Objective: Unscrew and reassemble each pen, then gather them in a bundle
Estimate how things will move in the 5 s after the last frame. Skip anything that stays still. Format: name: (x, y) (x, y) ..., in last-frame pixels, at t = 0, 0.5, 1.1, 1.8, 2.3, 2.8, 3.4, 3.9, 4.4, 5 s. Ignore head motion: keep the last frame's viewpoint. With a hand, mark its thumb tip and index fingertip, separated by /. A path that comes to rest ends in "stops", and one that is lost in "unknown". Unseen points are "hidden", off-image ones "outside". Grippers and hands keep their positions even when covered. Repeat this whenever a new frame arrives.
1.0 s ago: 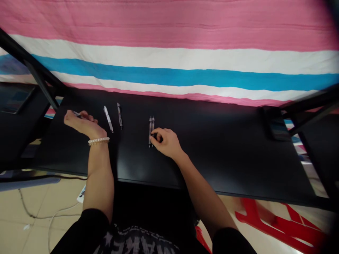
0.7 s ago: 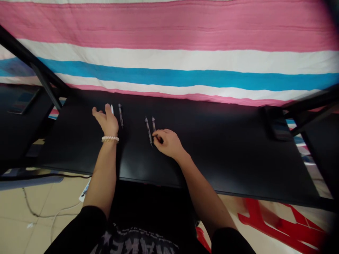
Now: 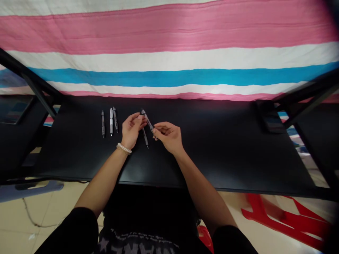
gray gel pen: (149, 123) (144, 123) (143, 121) (144, 122) (141, 120) (140, 123) (115, 129) (117, 116) (116, 119) (116, 123)
gray gel pen: (145, 135) (145, 135) (145, 135) (145, 135) (145, 135) (145, 135) (145, 135) (143, 132) (142, 126) (141, 121)
left hand: (142, 114)/(141, 114) (140, 113)/(138, 117) (139, 114)/(137, 116) (140, 114)/(138, 117) (137, 112)/(135, 115) (136, 112)/(134, 115) (98, 104)/(106, 123) (127, 119)/(118, 107) (134, 114)/(129, 110) (137, 114)/(133, 114)
right hand: (152, 129)/(154, 127) (150, 128)/(150, 125) (150, 128)/(149, 124) (151, 127)/(151, 126) (149, 128)/(150, 127) (148, 128)/(148, 132) (148, 130)/(148, 134) (144, 143)/(143, 143) (146, 133)/(146, 130) (150, 127)/(149, 124)

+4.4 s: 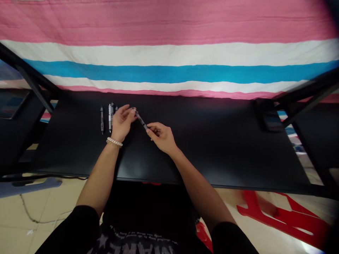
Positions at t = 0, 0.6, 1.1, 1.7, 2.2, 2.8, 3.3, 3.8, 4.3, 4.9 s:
gray gel pen: (102, 120) (102, 120) (102, 120) (102, 120) (102, 120) (102, 120) (102, 120) (102, 120) (106, 111) (140, 120)
white pen: (110, 118) (110, 118) (110, 118) (110, 118) (110, 118) (110, 118) (110, 118) (110, 118) (110, 114) (144, 120)
gray gel pen: (113, 111) (113, 111) (113, 111) (113, 111) (113, 111) (113, 111) (113, 111) (113, 111) (112, 116) (147, 125)
gray gel pen: (116, 115) (116, 119) (116, 119) (116, 119) (116, 119) (116, 119) (116, 119) (116, 119) (116, 116) (149, 124)
gray gel pen: (142, 123) (142, 117) (141, 117) (143, 118) (142, 118) (132, 125) (119, 122) (110, 116) (103, 111) (137, 119)
left hand: (134, 110)/(130, 106) (138, 110)/(133, 111) (137, 108)/(132, 110) (141, 111)/(136, 111) (138, 109)/(134, 110) (123, 103)/(134, 108) (110, 99)/(116, 107) unknown
right hand: (147, 130)/(146, 127) (151, 123)/(150, 121) (151, 124)/(150, 120) (150, 125)/(150, 122) (151, 125)/(150, 124) (149, 125)/(148, 131) (149, 125)/(149, 131) (147, 129)/(147, 133) (146, 131)/(146, 133) (149, 130)/(148, 132)

